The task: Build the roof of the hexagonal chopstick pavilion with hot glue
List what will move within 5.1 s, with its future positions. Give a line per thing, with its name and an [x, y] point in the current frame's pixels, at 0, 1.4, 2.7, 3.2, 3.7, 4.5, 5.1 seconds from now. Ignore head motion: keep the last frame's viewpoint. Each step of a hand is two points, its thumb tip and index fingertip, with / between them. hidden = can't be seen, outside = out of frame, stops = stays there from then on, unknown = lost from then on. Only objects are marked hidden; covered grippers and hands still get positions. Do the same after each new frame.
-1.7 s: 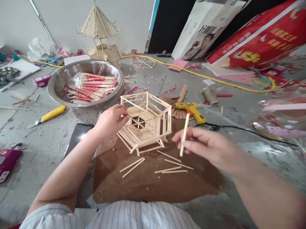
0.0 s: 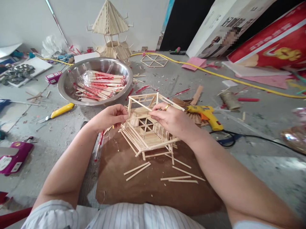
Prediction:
right hand: [153, 117]/[148, 119] [154, 116]/[148, 117] [154, 115]/[148, 112] stops

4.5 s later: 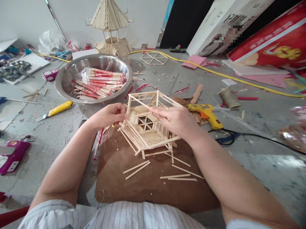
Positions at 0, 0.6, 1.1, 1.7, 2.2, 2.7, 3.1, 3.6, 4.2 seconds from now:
left hand: [130, 117]/[122, 116] [130, 117]/[122, 117] [130, 117]/[122, 117] [130, 116]/[122, 117] [129, 110]/[124, 118] [122, 104]/[118, 111] [135, 132]/[125, 137] [130, 170]/[128, 167] [136, 165]/[132, 166]
right hand: [155, 114]/[147, 109] [156, 114]/[147, 109] [156, 114]/[147, 109] [156, 114]/[148, 109] [156, 114]/[148, 107] [165, 113]/[158, 102] [193, 130]/[182, 124] [187, 157]/[184, 157] [174, 156]/[176, 157]

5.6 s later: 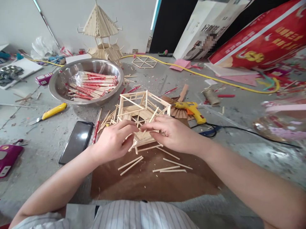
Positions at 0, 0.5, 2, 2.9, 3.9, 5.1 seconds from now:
short wooden stick: [153, 116] [148, 136] [183, 151] [167, 147] stops
short wooden stick: [178, 163] [178, 163] [178, 163] [175, 140] [143, 123] [143, 124]
left hand: [131, 136]/[139, 133] [136, 144]/[142, 137] [131, 138]/[136, 137] [133, 139]/[137, 133] [134, 143]/[139, 138] [132, 142]/[138, 139]
right hand: [152, 131]/[140, 130] [150, 139]/[137, 136] [186, 156]/[177, 154] [179, 145]/[167, 137] [149, 127]/[138, 122] [152, 127]/[138, 122]

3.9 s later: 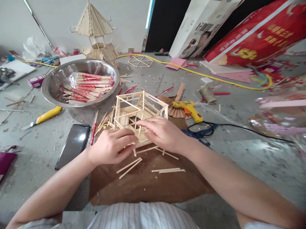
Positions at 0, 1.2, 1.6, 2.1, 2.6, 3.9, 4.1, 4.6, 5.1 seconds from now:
short wooden stick: [141, 125] [141, 126] [141, 126] [141, 126] [166, 162] [158, 158] stops
left hand: [132, 146]/[137, 141] [129, 145]/[136, 141] [128, 146]/[138, 142] [128, 146]/[138, 142] [126, 140]/[125, 141] [108, 124]/[105, 124] [107, 125]/[105, 125] [100, 120]/[98, 122] [95, 121]/[93, 122]
right hand: [147, 129]/[136, 124] [149, 129]/[136, 123] [149, 130]/[136, 122] [149, 128]/[137, 121] [169, 160]/[164, 160] [166, 157]/[162, 155] stops

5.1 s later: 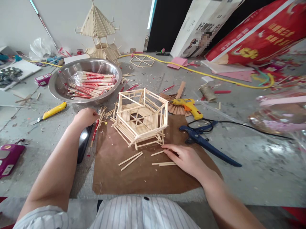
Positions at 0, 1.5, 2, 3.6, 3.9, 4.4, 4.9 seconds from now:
left hand: [98, 117]/[96, 119] [103, 115]/[102, 116] [104, 118]/[102, 119] [96, 91]/[96, 89] [95, 100]/[96, 101] [98, 119]/[94, 119] [94, 118]/[94, 116]

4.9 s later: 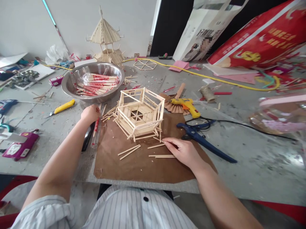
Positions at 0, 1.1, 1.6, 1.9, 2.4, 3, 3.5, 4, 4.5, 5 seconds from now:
hexagonal chopstick pavilion frame: [140, 115] [139, 108] stops
long wooden chopstick: [97, 127] [106, 128] [159, 127] [166, 123] [178, 120] [171, 100] [156, 96] [184, 85] [144, 93] [133, 109]
red and clear chopstick wrapper: [97, 127] [102, 135] [149, 134] [149, 134] [150, 136] [118, 133] [118, 131] [138, 163] stops
left hand: [99, 114]/[99, 112] [113, 122]/[112, 114] [148, 140]/[146, 144] [146, 138]/[145, 146] [144, 140]/[142, 148] [108, 136]/[106, 134] [126, 122]/[123, 116] [131, 113]/[130, 116] [135, 123]/[129, 130] [126, 135]/[119, 144]
right hand: [166, 143]/[162, 142] [145, 130]/[146, 130] [165, 124]/[159, 126] [161, 127]/[155, 130] [184, 117]/[175, 120] [184, 83]/[178, 95] [162, 83]/[160, 93] [179, 92]/[170, 88] [140, 113]/[131, 112] [138, 119]/[132, 114]

